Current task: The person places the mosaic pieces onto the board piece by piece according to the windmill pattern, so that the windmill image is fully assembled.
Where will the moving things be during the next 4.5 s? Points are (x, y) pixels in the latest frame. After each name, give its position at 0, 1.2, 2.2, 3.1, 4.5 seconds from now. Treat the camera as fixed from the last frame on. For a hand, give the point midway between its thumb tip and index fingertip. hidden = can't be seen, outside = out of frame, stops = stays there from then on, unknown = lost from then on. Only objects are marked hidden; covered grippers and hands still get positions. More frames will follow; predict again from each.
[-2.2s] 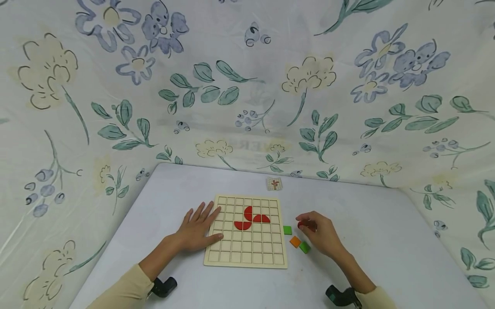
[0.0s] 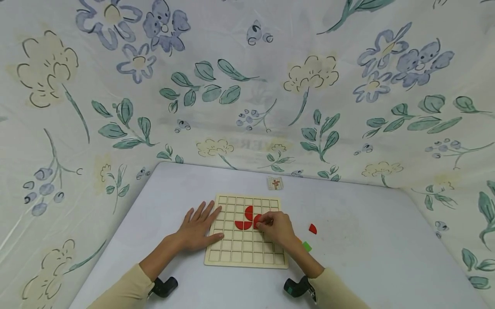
red quarter-circle tile: (312, 229) hidden (314, 225) (281, 221) (257, 234)
right hand: (253, 224) (284, 224) (306, 226) (275, 222) (255, 234)

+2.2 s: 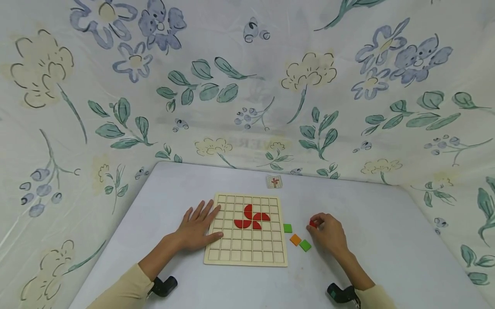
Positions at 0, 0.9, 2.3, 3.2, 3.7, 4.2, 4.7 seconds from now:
red quarter-circle tile: (313, 223) (280, 220) (256, 233) stops
right hand: (305, 225) (274, 221) (254, 233) (286, 235) (298, 241) (298, 249) (294, 247)

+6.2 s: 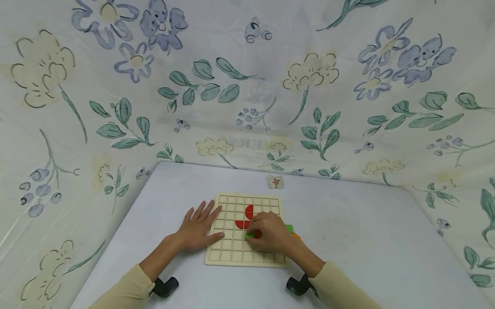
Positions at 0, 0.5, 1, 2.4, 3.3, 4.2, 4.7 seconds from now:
orange square tile: (297, 236) (297, 236) hidden (294, 238) (282, 238) (251, 243) (246, 245)
right hand: (242, 237) (241, 238) (256, 238) (291, 244) (276, 243) (246, 246) (241, 250)

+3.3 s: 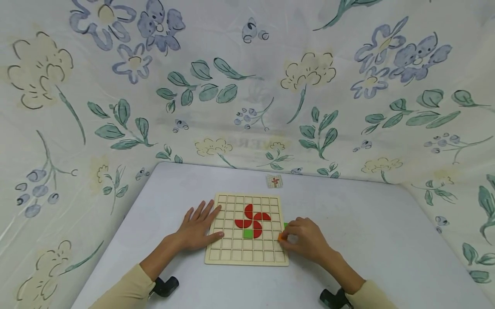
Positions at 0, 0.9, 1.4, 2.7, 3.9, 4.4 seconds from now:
orange square tile: (281, 237) (251, 243) stops
right hand: (276, 241) (245, 245) (240, 249) (269, 231) (286, 233) unknown

